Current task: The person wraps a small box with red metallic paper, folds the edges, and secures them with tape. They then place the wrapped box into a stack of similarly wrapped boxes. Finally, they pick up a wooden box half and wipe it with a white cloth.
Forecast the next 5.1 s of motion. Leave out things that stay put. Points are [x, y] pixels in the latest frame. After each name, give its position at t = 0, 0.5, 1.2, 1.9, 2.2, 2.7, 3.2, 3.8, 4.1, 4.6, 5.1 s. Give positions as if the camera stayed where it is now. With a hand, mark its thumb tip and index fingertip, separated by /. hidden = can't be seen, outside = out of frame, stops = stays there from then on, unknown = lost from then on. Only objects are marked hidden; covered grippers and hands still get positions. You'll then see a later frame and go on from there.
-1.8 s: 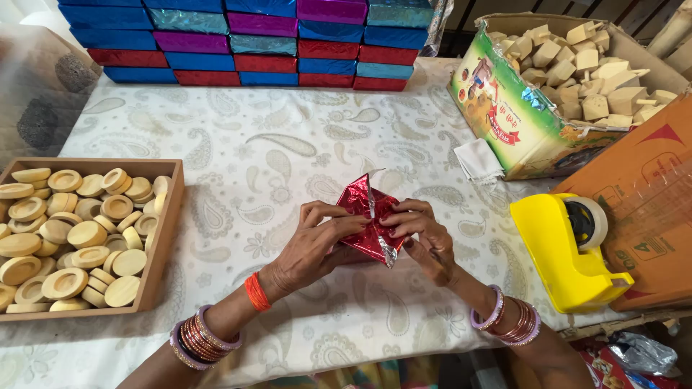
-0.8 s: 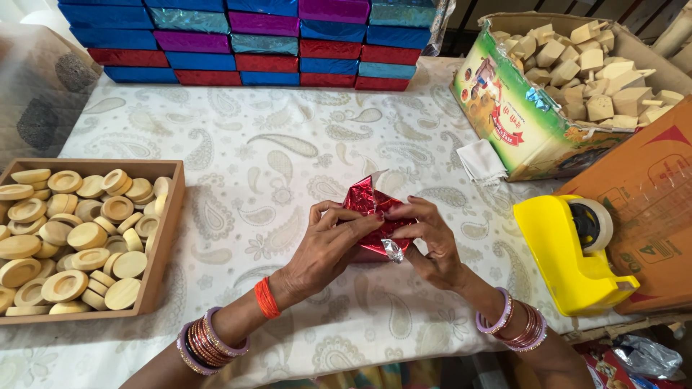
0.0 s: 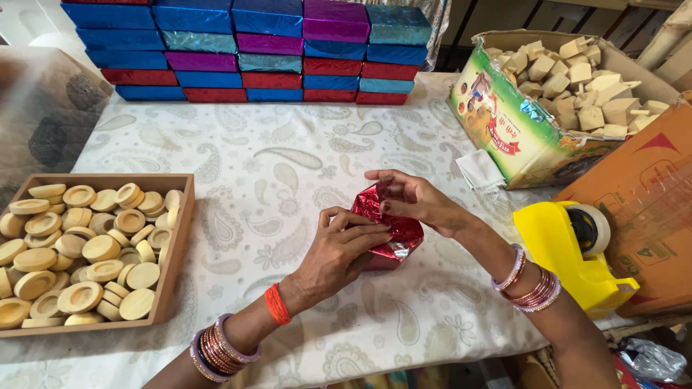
small box wrapped in red metallic paper: [386, 231] [384, 237] [387, 238] [385, 235] [379, 236] stops
left hand: [373, 258]/[387, 236] [371, 252]/[385, 233] [371, 250]/[386, 231] [375, 239]/[387, 219] [367, 239]/[356, 205] [361, 245]/[365, 205] [364, 245]/[364, 203] [364, 237]/[365, 206] [364, 237]/[364, 205] [364, 237]/[357, 216] [366, 238]/[369, 211]
right hand: [381, 207]/[365, 179] [394, 207]/[388, 200] [393, 215]/[379, 205] [396, 211]/[385, 205] [393, 217]/[380, 209] [391, 224]/[380, 214] [393, 219]/[383, 212] [401, 220]/[377, 212] [397, 213]/[378, 200] [398, 204]/[378, 188] [400, 204]/[381, 197]

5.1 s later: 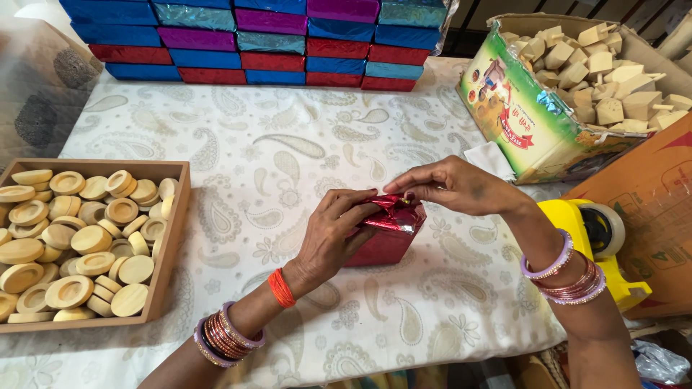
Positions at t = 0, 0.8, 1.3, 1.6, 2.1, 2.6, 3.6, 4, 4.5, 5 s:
left hand: [373, 231]/[377, 204] [373, 231]/[379, 200] [372, 233]/[373, 202] [371, 232]/[364, 201] [370, 236]/[373, 193] [369, 237]/[374, 204] [374, 235]/[380, 213] [379, 236]/[381, 217] [377, 227]/[379, 227] [375, 231]/[373, 237]
right hand: [410, 197]/[389, 189] [397, 199]/[383, 187] [391, 204]/[376, 189] [389, 204]/[377, 192] [392, 210]/[385, 199] [397, 216]/[386, 211] [400, 256]/[399, 218] [400, 218]/[403, 211] [404, 210]/[398, 204] [400, 208]/[395, 210]

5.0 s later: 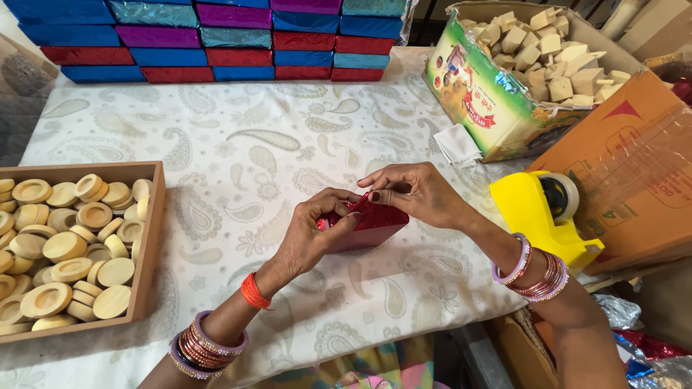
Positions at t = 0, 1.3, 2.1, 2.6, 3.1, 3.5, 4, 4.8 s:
small box wrapped in red metallic paper: [364, 223] [364, 226] [368, 230] [360, 234] [347, 234] [346, 230] [343, 223] [342, 226]
left hand: [354, 218]/[352, 224] [356, 211]/[352, 226] [354, 218]/[342, 214] [333, 235]/[317, 213] [336, 281]/[315, 238] [335, 277]/[315, 230] [354, 274]/[340, 235] [347, 278]/[337, 233]
right hand: [376, 195]/[372, 197] [372, 200]/[370, 199] [370, 212]/[366, 206] [372, 227]/[371, 221] [373, 281]/[367, 275] [368, 283]/[365, 275] [358, 275]/[362, 266] [364, 248]/[357, 241]

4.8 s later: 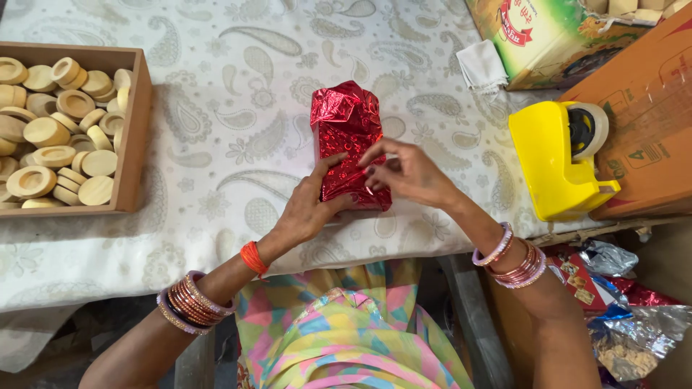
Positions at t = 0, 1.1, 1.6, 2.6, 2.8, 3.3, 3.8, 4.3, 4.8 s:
right hand: [372, 172]/[365, 164] [410, 192]/[397, 182] [653, 164]/[647, 153] [612, 184]/[610, 176] [618, 202]/[619, 195] [612, 214]/[634, 196] [599, 208]/[622, 193] [611, 230]/[622, 231] [462, 212]/[459, 211]

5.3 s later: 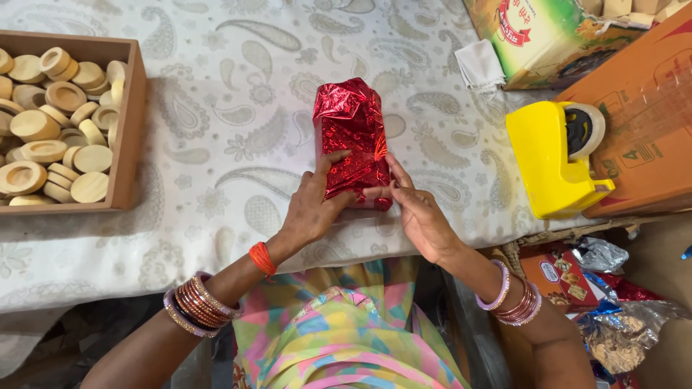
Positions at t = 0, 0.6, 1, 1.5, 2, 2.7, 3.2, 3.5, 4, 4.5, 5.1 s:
small box wrapped in red metallic paper: [353, 145] [350, 144] [350, 143] [352, 143] [352, 143] [352, 144] [352, 145] [358, 155] [369, 103] [367, 109] [391, 121]
left hand: [353, 197]/[342, 149] [353, 196]/[344, 149] [354, 195]/[344, 149] [355, 198]/[343, 150] [356, 199]/[343, 149] [354, 199]/[343, 150] [353, 200]/[343, 150] [355, 205]/[346, 154] [361, 168]/[313, 98] [364, 146]/[337, 101] [356, 137]/[353, 93]
right hand: [396, 189]/[377, 182] [390, 187]/[368, 189] [378, 197]/[367, 187] [370, 202]/[366, 186] [367, 198]/[386, 147] [367, 185]/[390, 143] [362, 216]/[395, 157] [388, 167]/[400, 131] [376, 121]/[416, 66] [390, 118]/[392, 74] [402, 112]/[405, 76]

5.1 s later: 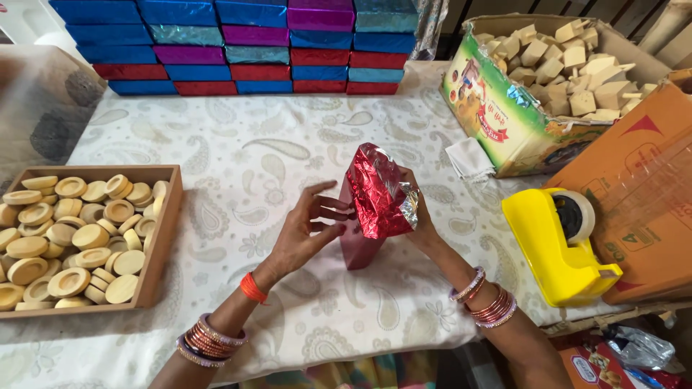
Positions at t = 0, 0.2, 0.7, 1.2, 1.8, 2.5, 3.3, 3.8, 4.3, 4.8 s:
small box wrapped in red metallic paper: [373, 207] [363, 205] [369, 215] [364, 219] [356, 221] [354, 214] [350, 208] [353, 208] [351, 208] [359, 211]
left hand: [339, 223]/[338, 187] [342, 219]/[326, 165] [365, 243]/[342, 206] [362, 247]/[330, 189] [358, 241]/[351, 198] [359, 232]/[340, 198] [356, 229]/[320, 188] [344, 225]/[324, 199] [341, 228]/[345, 193] [339, 235]/[351, 200]
right hand: [384, 198]/[384, 170] [382, 202]/[380, 178] [438, 178]/[390, 167] [375, 173]/[363, 143] [362, 184]/[349, 162] [356, 245]/[358, 195] [356, 231]/[358, 195] [365, 224]/[363, 211] [369, 226]/[368, 215] [422, 180]/[416, 156]

